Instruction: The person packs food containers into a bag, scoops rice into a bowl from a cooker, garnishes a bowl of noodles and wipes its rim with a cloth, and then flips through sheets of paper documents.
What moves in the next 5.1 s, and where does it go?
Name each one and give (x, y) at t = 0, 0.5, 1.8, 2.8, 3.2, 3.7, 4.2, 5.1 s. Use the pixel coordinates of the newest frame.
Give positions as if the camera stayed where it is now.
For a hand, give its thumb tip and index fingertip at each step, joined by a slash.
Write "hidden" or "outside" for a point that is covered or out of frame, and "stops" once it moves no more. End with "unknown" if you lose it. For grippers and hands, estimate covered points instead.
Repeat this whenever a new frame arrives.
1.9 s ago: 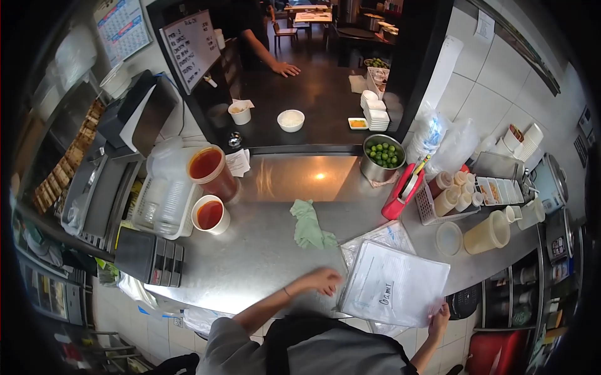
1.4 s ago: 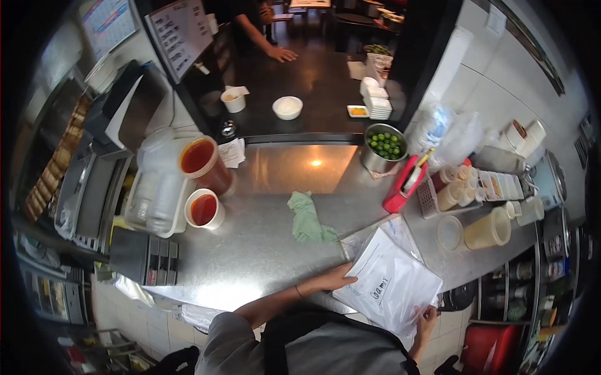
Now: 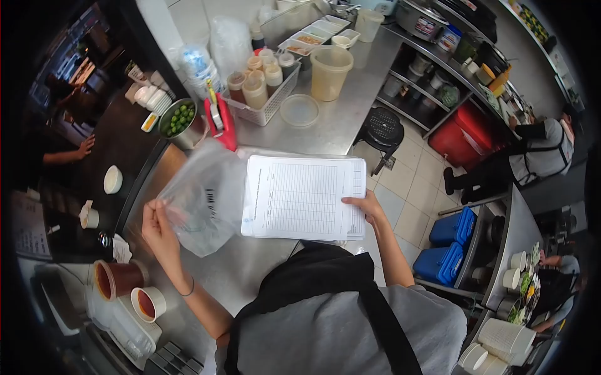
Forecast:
clear plastic bag with handwritten label: (202, 199) (199, 208) (191, 222) stops
stack of printed paper forms: (304, 198) (305, 197) (255, 212) (253, 218) (246, 218) (240, 220) (244, 216) (238, 221)
left hand: (159, 203)/(168, 206) (188, 230)/(184, 223) (235, 239)/(222, 238) (220, 235)/(208, 233) (217, 236)/(196, 235) (217, 237)/(201, 230) (234, 230)/(221, 226) (212, 239)/(200, 232)
right hand: (344, 199)/(347, 190) (353, 194)/(350, 188) (306, 212)/(312, 208) (211, 214)/(198, 197) (212, 192)/(212, 194) (214, 180)/(226, 194) (215, 175)/(226, 192) (206, 167)/(215, 185)

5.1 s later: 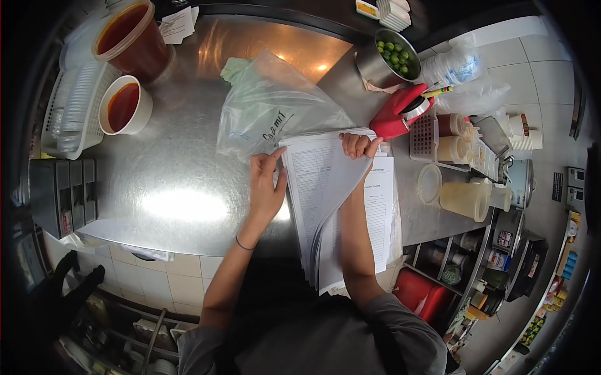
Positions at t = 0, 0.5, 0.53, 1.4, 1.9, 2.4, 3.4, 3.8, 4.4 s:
left hand: (284, 172)/(285, 152) (299, 175)/(307, 161) (294, 173)/(302, 157) (297, 175)/(301, 149) (293, 175)/(286, 147) (291, 177)/(282, 149) (288, 172)/(288, 163) (302, 173)/(301, 166) (293, 178)/(291, 170)
right hand: (382, 136)/(361, 154) (358, 136)/(336, 156) (367, 136)/(343, 156) (353, 130)/(319, 139) (363, 130)/(334, 145) (362, 131)/(334, 146) (374, 129)/(350, 149) (372, 130)/(347, 150) unknown

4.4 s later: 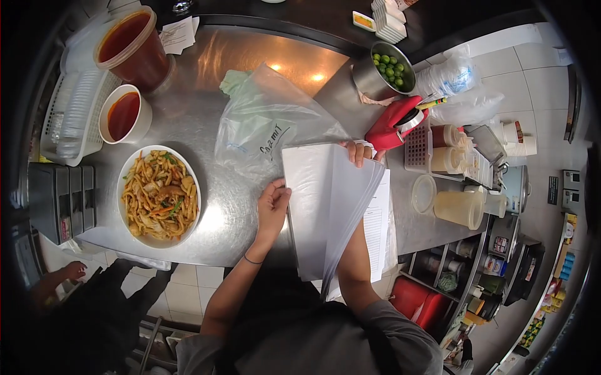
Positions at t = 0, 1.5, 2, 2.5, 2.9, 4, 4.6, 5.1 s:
stack of printed paper forms: (338, 216) (339, 211) (348, 214) (339, 220) (407, 230) stops
white bowl of stir-fried noodles: (159, 196) (159, 196) (159, 196) (159, 196) (159, 198) (438, 223) (493, 177) (489, 169)
left hand: (290, 190)/(288, 182) (301, 211)/(302, 203) (318, 255)/(309, 220) (285, 255)/(282, 235) (167, 242)/(167, 223) (431, 279)/(425, 247) (497, 197)/(489, 190) (493, 188)/(485, 179)

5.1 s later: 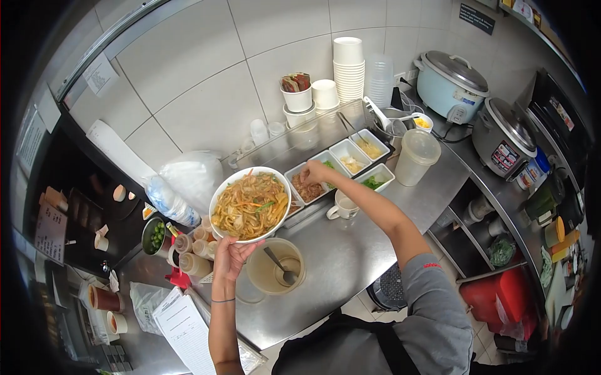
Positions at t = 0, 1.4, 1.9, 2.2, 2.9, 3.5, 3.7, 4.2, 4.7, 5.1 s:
white bowl of stir-fried noodles: (250, 205) (260, 198) (264, 195) (248, 211) (153, 372) (150, 365) (147, 357) stops
light green cloth: (140, 298) (140, 298) (140, 298) (140, 298) (140, 298) (140, 298) (139, 298) (136, 268) (150, 316) (145, 318)
left hand: (235, 235)/(245, 226) (245, 228)/(249, 216) (251, 223)/(248, 208) (236, 241)/(240, 225) outside outside/(155, 372) (152, 374)/(149, 365) (132, 361)/(133, 356) (130, 343)/(133, 339) (130, 341)/(134, 341)
right hand: (305, 179)/(305, 178) (327, 179)/(324, 178) (289, 156)/(286, 155) (239, 181)/(234, 179) (119, 357)/(117, 353) (132, 325)/(133, 321) (122, 308)/(119, 302) (117, 280)/(119, 279) (131, 334)/(131, 332) (129, 337)/(128, 336)

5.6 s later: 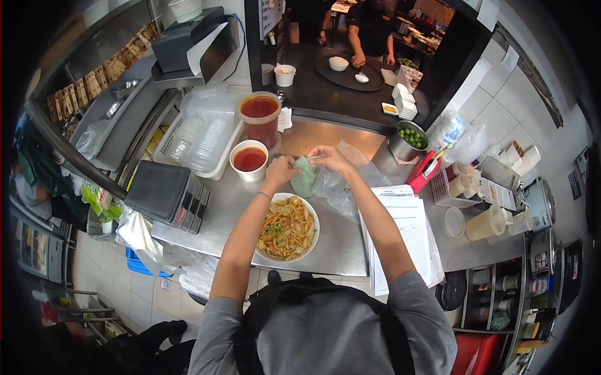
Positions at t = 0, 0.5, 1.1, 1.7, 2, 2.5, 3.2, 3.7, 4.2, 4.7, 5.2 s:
white bowl of stir-fried noodles: (286, 227) (286, 227) (286, 227) (277, 225) (270, 222) (269, 222) (268, 222) (263, 226) (265, 229) (264, 230) (268, 236)
light green cloth: (304, 177) (297, 172) (303, 171) (294, 173) (288, 171) (287, 172) (296, 185) (302, 195) (310, 204) (301, 209) (303, 218)
left hand: (299, 170)/(293, 165) (288, 161)/(286, 156) (266, 178)/(262, 169) (241, 228)/(241, 217) (236, 213)/(242, 201) (235, 211)/(242, 200) (234, 211)/(241, 200) (231, 224)/(234, 219) (257, 197)/(253, 194) (243, 201)/(238, 199) (237, 244)/(230, 231)
right hand: (308, 160)/(306, 156) (306, 162)/(303, 158) (319, 150)/(316, 149) (283, 192)/(277, 191) (269, 186)/(261, 186) (289, 195)/(285, 191) (306, 198)/(298, 200) (317, 192)/(312, 193) (291, 194)/(293, 193) (288, 205)/(289, 202) (299, 224)/(303, 220)

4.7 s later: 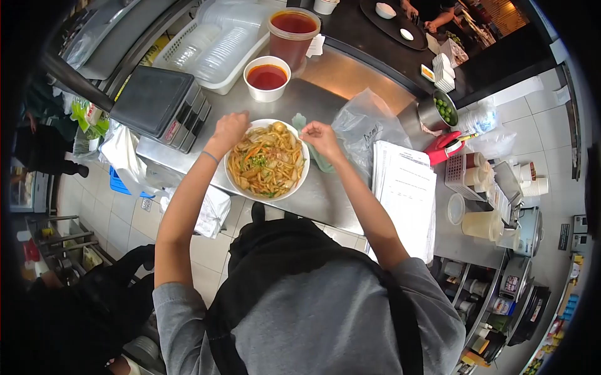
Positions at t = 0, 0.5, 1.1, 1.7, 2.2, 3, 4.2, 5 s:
stack of printed paper forms: (405, 199) (405, 199) (405, 199) (405, 199) (405, 199) (393, 208) (406, 215) (401, 214)
white bowl of stir-fried noodles: (267, 160) (271, 168) (285, 153) (362, 86) (381, 39) (393, 42) stops
light green cloth: (314, 145) (313, 155) (326, 177) (329, 175) stops
left hand: (250, 123)/(244, 119) (232, 172)/(227, 155) (272, 186)/(259, 168) (322, 105)/(326, 97) (364, 42)/(367, 45) (358, 100)/(360, 95) (398, 206)/(405, 188) (399, 198)/(395, 188)
right hand: (302, 137)/(303, 134) (308, 162)/(314, 158) (315, 180)/(321, 182) (340, 161)/(339, 155) (408, 199)/(413, 195) (428, 248)/(431, 251) (426, 253)/(433, 243) (433, 243)/(435, 237)

